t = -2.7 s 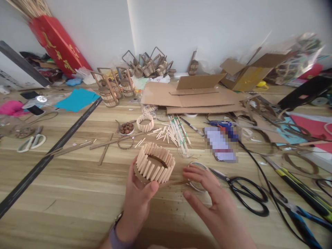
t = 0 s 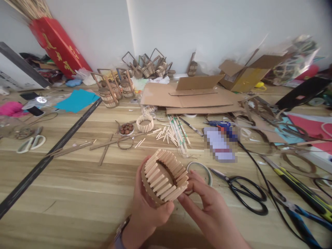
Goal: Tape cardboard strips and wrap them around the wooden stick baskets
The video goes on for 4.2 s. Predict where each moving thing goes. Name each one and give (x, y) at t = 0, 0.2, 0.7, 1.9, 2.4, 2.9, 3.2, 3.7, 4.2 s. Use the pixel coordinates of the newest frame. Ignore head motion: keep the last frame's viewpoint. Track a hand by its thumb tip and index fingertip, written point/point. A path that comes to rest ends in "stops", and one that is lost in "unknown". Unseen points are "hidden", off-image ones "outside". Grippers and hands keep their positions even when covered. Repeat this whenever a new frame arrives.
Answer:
wooden stick basket: (164, 178) (167, 189) (146, 161) (155, 173) (157, 177) (158, 179) (159, 173) (162, 181) (163, 176)
cardboard strip: (150, 194) (147, 206) (165, 183) (169, 196) (164, 204) (164, 208) (159, 195) (164, 208) (164, 198)
left hand: (175, 200)/(149, 160) (174, 204)/(144, 163) (131, 171)/(139, 152) (133, 175)/(161, 164) (135, 179)/(158, 166) unknown
right hand: (177, 191)/(179, 200) (180, 193)/(176, 194) (195, 193)/(193, 183) (185, 182)/(184, 191) (183, 181)/(182, 190) (178, 183)/(186, 190) (177, 193)/(175, 171) (180, 191)/(184, 188) (186, 187)/(178, 172)

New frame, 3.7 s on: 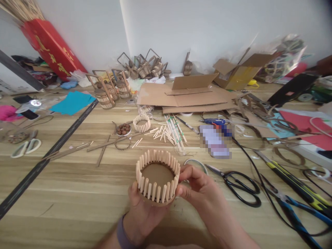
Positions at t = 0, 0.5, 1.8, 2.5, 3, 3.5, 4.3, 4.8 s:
wooden stick basket: (158, 178) (159, 173) (172, 202) (138, 160) stops
cardboard strip: (160, 204) (160, 194) (152, 217) hidden hidden hidden hidden hidden
roll of white tape: (196, 171) (196, 171) (196, 171) (194, 174) (179, 169) stops
left hand: (138, 179)/(154, 168) (143, 182)/(159, 163) (175, 241)/(162, 172) (135, 171)/(129, 154) (154, 183)/(158, 172) (196, 197)/(199, 188) (172, 182)/(180, 182) (176, 182)/(182, 179)
right hand: (175, 186)/(180, 184) (181, 183)/(173, 169) (184, 218)/(172, 194) (195, 156)/(186, 155) (258, 157)/(259, 150) (256, 169)/(253, 170) outside outside

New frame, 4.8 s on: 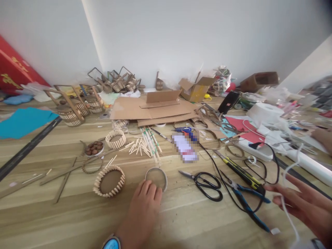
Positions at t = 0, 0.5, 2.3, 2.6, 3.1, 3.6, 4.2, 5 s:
black pen: (160, 134) (160, 134) (237, 186) (245, 192) stops
left hand: (154, 196)/(160, 191) (231, 236)/(241, 223) (219, 213)/(214, 210) stops
right hand: (267, 179)/(269, 172) (208, 170)/(220, 184) (217, 174)/(215, 182) (215, 179)/(222, 192) (211, 180)/(218, 192) (212, 179)/(218, 191) (211, 181)/(217, 192) (210, 181)/(217, 193)

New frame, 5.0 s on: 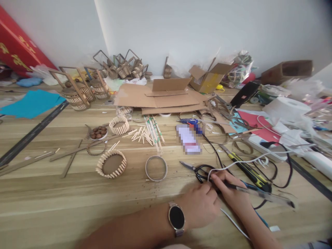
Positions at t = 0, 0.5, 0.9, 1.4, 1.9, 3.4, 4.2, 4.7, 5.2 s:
black pen: (246, 190) (245, 190) (247, 190) (245, 190) (246, 190) (264, 198) (184, 151) (172, 149) (169, 146)
left hand: (216, 205)/(212, 202) (216, 205)/(212, 202) (216, 204)/(212, 202) (216, 204)/(211, 202) (217, 205)/(212, 202) (219, 207)/(215, 202) (173, 210)/(171, 204) (161, 196)/(162, 187) (120, 173)/(123, 161)
right hand: (212, 174)/(218, 186) (211, 174)/(217, 186) (212, 173)/(218, 185) (213, 173)/(217, 185) (213, 172)/(217, 184) (230, 170)/(228, 174) (193, 147)/(195, 142) (168, 137)/(165, 134) (161, 171)/(163, 174)

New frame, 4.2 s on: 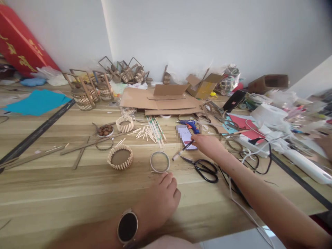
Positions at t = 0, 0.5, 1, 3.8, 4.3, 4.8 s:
wooden stick basket: (120, 157) (120, 157) (122, 154) (118, 139) stops
black pen: (184, 149) (174, 146) (171, 144) stops
left hand: (177, 196)/(175, 192) (166, 184)/(166, 178) (128, 166)/(131, 155) unknown
right hand: (192, 144)/(194, 140) (169, 136)/(167, 133) (165, 164)/(166, 168) (194, 116)/(195, 114) (204, 115)/(207, 113) (210, 112)/(212, 116)

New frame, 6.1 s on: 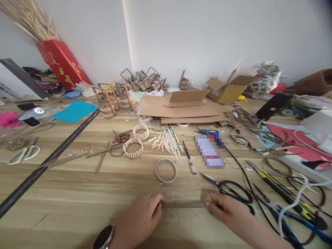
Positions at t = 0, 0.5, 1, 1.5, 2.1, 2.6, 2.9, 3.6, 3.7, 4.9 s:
cardboard strip: (184, 204) (181, 201) (182, 201) (181, 201) (181, 201) (180, 201) (179, 200) (173, 200) (172, 200) (165, 200)
roll of white tape: (166, 170) (166, 170) (166, 170) (166, 170) (166, 170) (166, 170) (166, 170) (168, 174) (174, 183) (204, 231)
left hand: (157, 204)/(165, 206) (159, 197)/(162, 205) (162, 200)/(164, 205) (159, 202)/(162, 206) (162, 201)/(165, 207) (160, 214)/(164, 211) (161, 220)/(171, 208) (161, 206)/(163, 209) (161, 203)/(162, 198) (167, 230)/(169, 210)
right hand: (205, 202)/(214, 211) (206, 200)/(211, 209) (207, 197)/(210, 208) (209, 197)/(211, 208) (209, 197)/(210, 206) (209, 197)/(210, 206) (210, 185)/(215, 191) (172, 185)/(175, 187) (179, 195)/(181, 197) (181, 204)/(184, 211)

